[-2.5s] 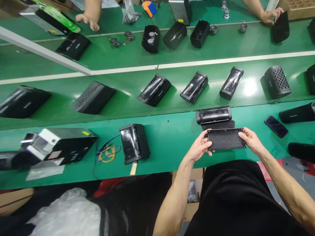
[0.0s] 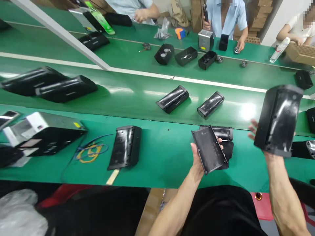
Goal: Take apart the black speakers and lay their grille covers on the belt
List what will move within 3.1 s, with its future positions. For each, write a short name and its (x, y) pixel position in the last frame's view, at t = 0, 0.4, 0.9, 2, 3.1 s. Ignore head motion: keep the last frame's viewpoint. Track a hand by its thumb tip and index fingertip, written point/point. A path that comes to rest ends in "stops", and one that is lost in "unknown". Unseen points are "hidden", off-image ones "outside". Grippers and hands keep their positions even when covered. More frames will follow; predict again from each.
black speaker cover panel: (210, 149) (218, 156) hidden hidden hidden
black speaker: (279, 121) (234, 170) (220, 176) (215, 186) (265, 193)
left hand: (191, 143)/(216, 139) (209, 151)/(232, 147) (215, 159)/(229, 144) (207, 168)/(207, 138) (220, 187)/(216, 161)
right hand: (291, 129)/(265, 118) (237, 166)/(248, 134) (227, 167)/(238, 139) (237, 179)/(240, 154) (249, 206)/(251, 177)

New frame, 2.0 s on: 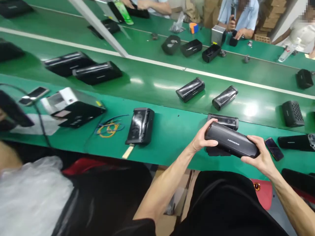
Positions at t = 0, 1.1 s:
black speaker: (231, 140) (239, 166)
left hand: (217, 143)/(218, 120) (226, 164)/(222, 145)
right hand: (243, 155)/(247, 137) (251, 183)/(253, 162)

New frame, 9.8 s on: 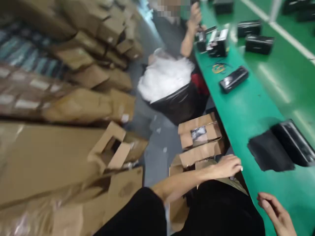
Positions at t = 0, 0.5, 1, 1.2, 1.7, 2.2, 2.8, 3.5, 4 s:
stack of black perforated grille covers: hidden hidden hidden hidden hidden (158, 231) outside outside outside
left hand: (241, 169)/(238, 170) (185, 223)/outside (186, 225)/(192, 230) (181, 202)/(187, 203) (190, 187)/(193, 186) (157, 233)/(157, 229) outside outside outside

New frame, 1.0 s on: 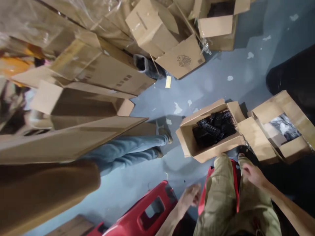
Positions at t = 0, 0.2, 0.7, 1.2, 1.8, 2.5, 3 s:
stack of black perforated grille covers: hidden hidden hidden (180, 135) (173, 141) (172, 139) (160, 141)
left hand: (204, 178)/(202, 187) (204, 139)/(204, 146) (208, 131)/(210, 134) (180, 136)/(181, 132) (171, 143)/(173, 141) (166, 140)/(173, 135) (160, 142)/(161, 140)
right hand: (240, 167)/(240, 168) (221, 138)/(222, 137) (217, 131)/(217, 129) (203, 132)/(204, 122) (202, 135)/(196, 130) (172, 134)/(173, 135) (202, 137)/(200, 133)

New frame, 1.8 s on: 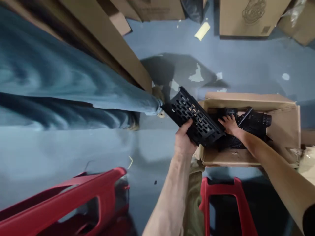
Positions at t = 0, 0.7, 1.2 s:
stack of black perforated grille covers: (194, 118) (202, 114) (171, 104)
left hand: (191, 120)/(193, 118) (193, 109)/(203, 107) (170, 107)/(171, 105)
right hand: (225, 130)/(218, 118) (230, 102)/(221, 108) (226, 134)/(224, 126)

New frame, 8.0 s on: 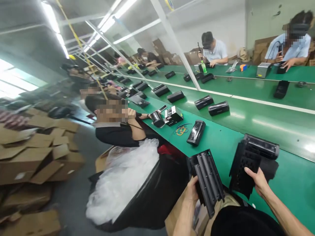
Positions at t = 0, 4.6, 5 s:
right hand: (244, 168)/(247, 162) outside outside

